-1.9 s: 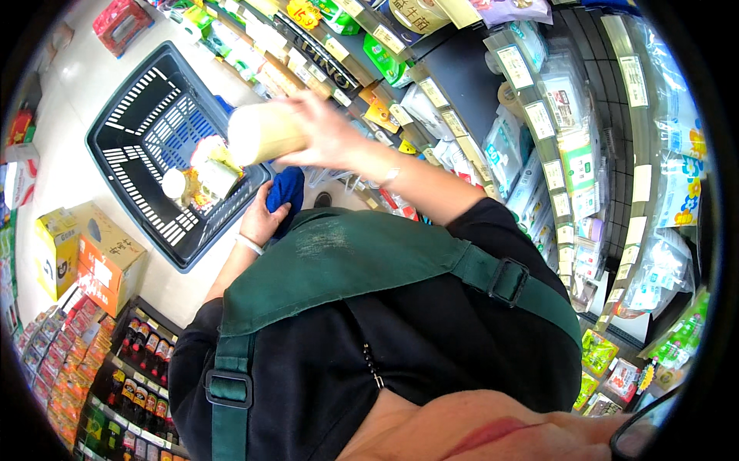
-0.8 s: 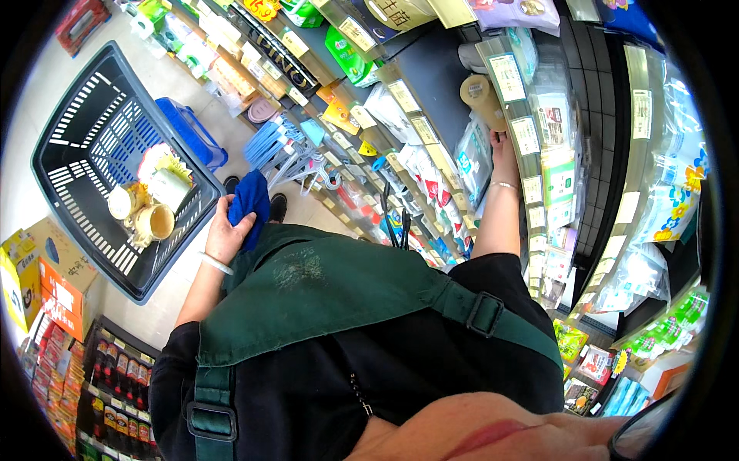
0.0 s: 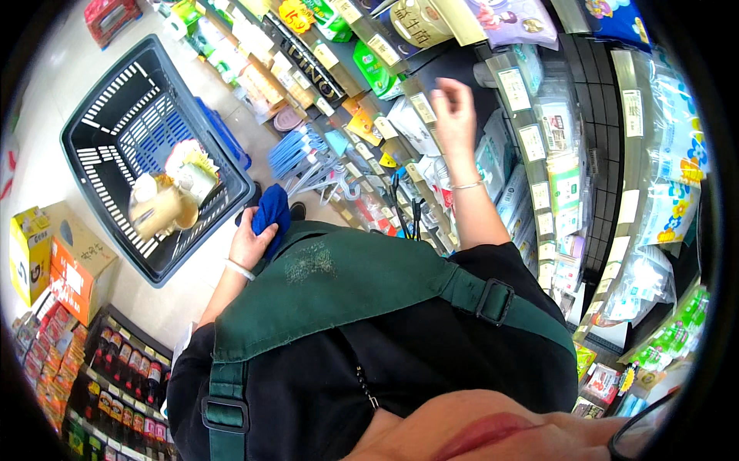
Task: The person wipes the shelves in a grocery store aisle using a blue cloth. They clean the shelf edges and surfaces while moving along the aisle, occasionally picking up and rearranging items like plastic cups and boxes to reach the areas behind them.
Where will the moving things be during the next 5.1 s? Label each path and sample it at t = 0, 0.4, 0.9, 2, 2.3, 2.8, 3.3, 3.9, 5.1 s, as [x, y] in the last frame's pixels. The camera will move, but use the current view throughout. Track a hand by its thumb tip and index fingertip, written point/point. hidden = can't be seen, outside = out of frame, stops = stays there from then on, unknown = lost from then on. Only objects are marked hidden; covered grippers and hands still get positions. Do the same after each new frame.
blue cloth: [273, 214] [276, 216] [275, 211] [431, 125] [461, 71] [448, 106] [448, 102] [459, 116] hidden
tan plastic mug: [156, 213] [141, 133] stops
pale gray plastic mug: [485, 75] [485, 75] [494, 93] [169, 124] stops
left hand: [276, 226]/[259, 209] [280, 231]/[267, 215] [278, 224]/[265, 207] [377, 196]/[406, 138] [335, 201]/[351, 173] [306, 188]/[312, 165] [446, 138]/[458, 119] [450, 128]/[453, 100] [468, 110]/[476, 105]
right hand: [434, 93]/[440, 84] [500, 73]/[505, 74] [517, 110]/[516, 109] [456, 114]/[442, 103] [455, 71]/[462, 60] [455, 130]/[457, 119] [471, 153]/[496, 143] unknown

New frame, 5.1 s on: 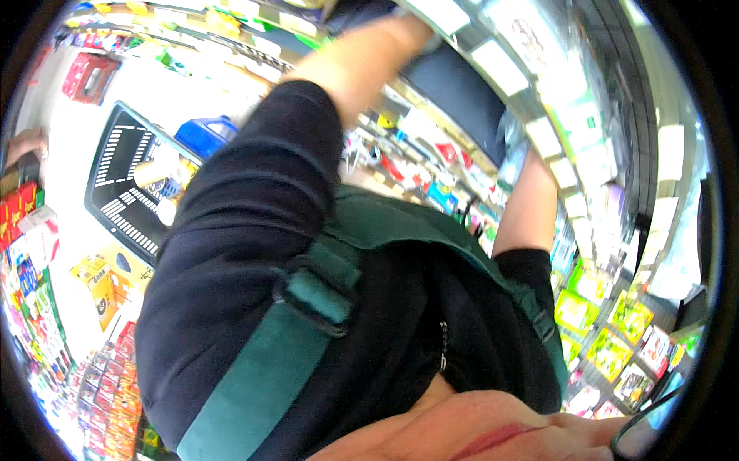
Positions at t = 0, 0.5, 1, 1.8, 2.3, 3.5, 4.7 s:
blue cloth: hidden [480, 150] [331, 68] [239, 163] [234, 179] [194, 162] hidden
pale gray plastic mug: [168, 157] [168, 157] [168, 157] [168, 157] [172, 156] [113, 186] [281, 180]
left hand: [441, 42]/[454, 33] [471, 137]/[484, 144] [300, 67]/[332, 54] [210, 191]/[206, 183] [188, 161]/[160, 151] [101, 228]/[88, 195] [292, 210]/[240, 75]

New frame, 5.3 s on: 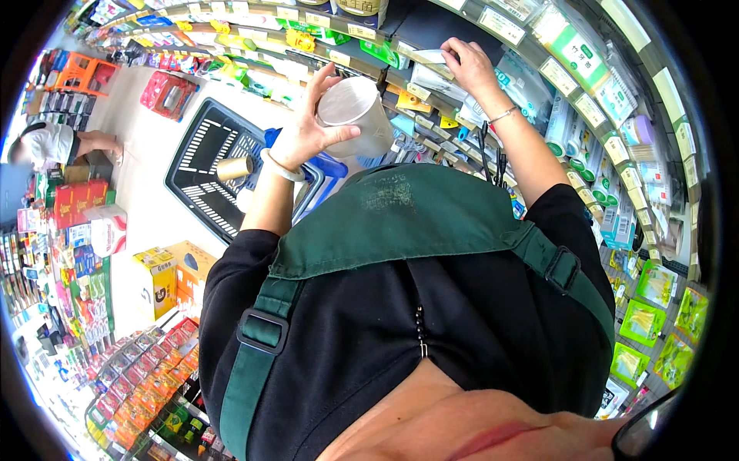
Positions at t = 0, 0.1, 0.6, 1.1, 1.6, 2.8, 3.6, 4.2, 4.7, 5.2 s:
pale gray plastic mug: [354, 114] [351, 115] [348, 111] [346, 108] [343, 104] [328, 126] [340, 118] [336, 111] [349, 106] [366, 51]
white price label: [430, 55] [427, 54] [431, 57] [433, 39] [430, 46] [430, 34] [440, 60] [433, 59] [426, 56] hidden
right hand: [444, 55]/[445, 50] [441, 53]/[441, 47] [428, 55]/[433, 53] [451, 44]/[457, 43] [451, 57]/[457, 54] [442, 38]/[442, 31] [456, 68]/[463, 68] [446, 61]/[448, 58] [431, 57]/[431, 52] [446, 67]/[435, 50]

